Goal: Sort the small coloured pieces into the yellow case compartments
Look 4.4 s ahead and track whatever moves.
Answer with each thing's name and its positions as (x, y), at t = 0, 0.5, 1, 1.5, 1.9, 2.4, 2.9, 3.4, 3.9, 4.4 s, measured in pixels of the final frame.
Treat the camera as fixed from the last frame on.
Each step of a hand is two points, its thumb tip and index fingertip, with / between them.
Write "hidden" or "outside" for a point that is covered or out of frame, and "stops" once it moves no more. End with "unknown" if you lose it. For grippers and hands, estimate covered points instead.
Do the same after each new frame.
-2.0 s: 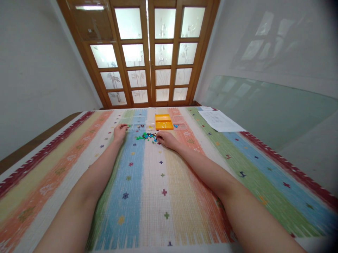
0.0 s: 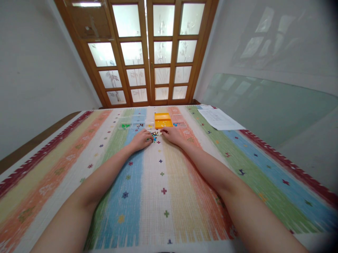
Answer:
small green piece: hidden (146, 134) (129, 126) hidden hidden hidden hidden hidden hidden hidden
small green piece: hidden hidden hidden hidden hidden hidden (145, 133) (133, 126) (133, 124) hidden
left hand: (152, 141)/(154, 142) (147, 135)/(148, 135) (130, 128)/(131, 126) (127, 126)/(125, 120) (146, 136)/(148, 136) (153, 143)/(154, 143) (146, 134)/(146, 134) (134, 128)/(135, 126) (134, 125)/(135, 125) (135, 130)/(135, 130)
right hand: (163, 132)/(160, 133) (161, 134)/(158, 136) (156, 140)/(153, 140) (155, 142)/(153, 143) (160, 138)/(156, 138) (158, 138)/(156, 139) (158, 139)/(157, 139) (157, 138)/(157, 139) stops

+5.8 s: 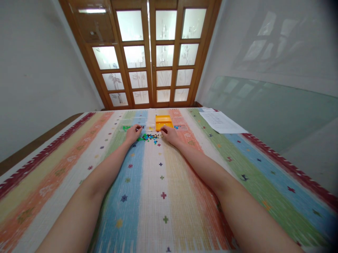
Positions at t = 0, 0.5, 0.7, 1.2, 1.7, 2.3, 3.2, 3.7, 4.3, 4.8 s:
left hand: (142, 130)/(142, 130) (137, 126)/(137, 122) (139, 128)/(140, 126) (146, 135)/(148, 134) (146, 136)/(149, 136) (146, 136)/(148, 136) (145, 136)/(149, 136) (143, 135)/(147, 135) (144, 136)/(149, 136) (146, 136)/(152, 136)
right hand: (162, 132)/(161, 132) (163, 131)/(161, 131) (165, 130)/(162, 129) (167, 129)/(164, 124) (164, 131)/(161, 130) (163, 132)/(161, 131) stops

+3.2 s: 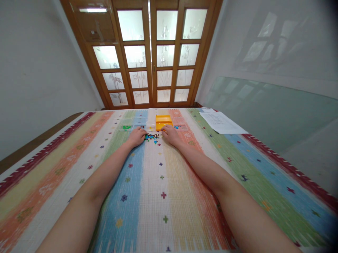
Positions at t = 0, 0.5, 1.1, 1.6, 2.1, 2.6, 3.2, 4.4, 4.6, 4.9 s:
left hand: (145, 135)/(149, 135) (143, 134)/(147, 134) (145, 136)/(149, 135) (146, 136)/(152, 136) (143, 135)/(147, 136) (143, 135)/(147, 135) (141, 132)/(145, 129) (139, 132)/(143, 131) (141, 134)/(144, 134) (143, 135)/(144, 135)

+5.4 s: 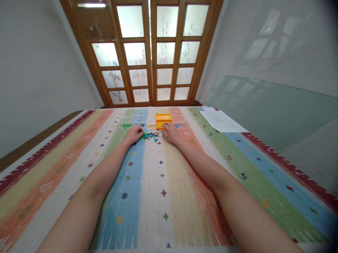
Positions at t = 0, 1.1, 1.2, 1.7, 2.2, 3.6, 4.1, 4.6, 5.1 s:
small green piece: hidden hidden (144, 133) (143, 133) (141, 130) (132, 124) hidden hidden hidden
small pale piece: hidden hidden (159, 132) (162, 130) (162, 132) (168, 125) (166, 125) hidden hidden
left hand: (143, 133)/(143, 133) (143, 134)/(145, 134) (144, 134)/(145, 134) (144, 134)/(144, 134) (142, 131)/(142, 132) (132, 126)/(133, 122) (132, 126)/(133, 122) (144, 134)/(144, 134) (142, 132)/(143, 132)
right hand: (163, 130)/(161, 128) (161, 134)/(159, 135) (162, 134)/(159, 135) (165, 134)/(162, 134) (164, 134)/(162, 135) (169, 126)/(166, 123) (168, 127)/(165, 125) (167, 129)/(164, 126) (166, 129)/(163, 127)

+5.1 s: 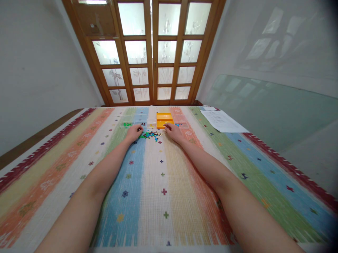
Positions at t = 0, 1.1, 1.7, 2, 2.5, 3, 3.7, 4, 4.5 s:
small green piece: (142, 130) (127, 121) hidden hidden hidden hidden hidden hidden hidden
left hand: (143, 131)/(144, 131) (128, 121)/(128, 120) (130, 124)/(130, 120) (137, 127)/(140, 126) (146, 131)/(148, 131) (145, 134)/(149, 133) stops
right hand: (167, 128)/(164, 126) (163, 133)/(161, 134) (165, 130)/(163, 131) (168, 128)/(165, 127) (170, 125)/(170, 118) (168, 126)/(167, 121) (162, 132)/(159, 132) (158, 139)/(156, 138) (157, 138)/(155, 138)

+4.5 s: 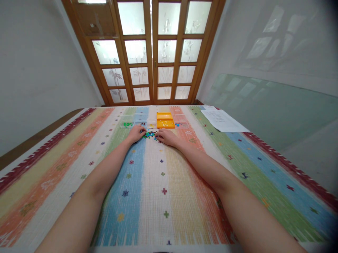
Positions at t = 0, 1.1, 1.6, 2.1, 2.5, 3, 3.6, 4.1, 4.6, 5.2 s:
small green piece: (145, 131) (135, 123) (128, 122) hidden hidden hidden hidden hidden hidden hidden
small green piece: hidden hidden hidden hidden hidden hidden (146, 131) (144, 131) (142, 128) (130, 123)
small blue piece: (156, 136) (158, 131) (162, 128) (183, 119) hidden hidden hidden hidden hidden hidden
small blue piece: hidden hidden hidden hidden hidden (155, 136) (156, 133) (164, 126) (181, 119) hidden
left hand: (146, 133)/(147, 133) (136, 124)/(136, 123) (128, 121)/(128, 121) (129, 124)/(130, 120) (136, 128)/(140, 126) (147, 133)/(149, 134) (145, 133)/(150, 132) (143, 132)/(145, 132) (141, 130)/(143, 130) (130, 124)/(131, 121)
right hand: (157, 138)/(155, 138) (160, 133)/(158, 134) (164, 130)/(161, 130) (185, 120)/(182, 119) (180, 121)/(177, 120) (157, 139)/(154, 138) (158, 137)/(156, 136) (165, 128)/(163, 128) (182, 121)/(180, 120) (176, 124)/(174, 124)

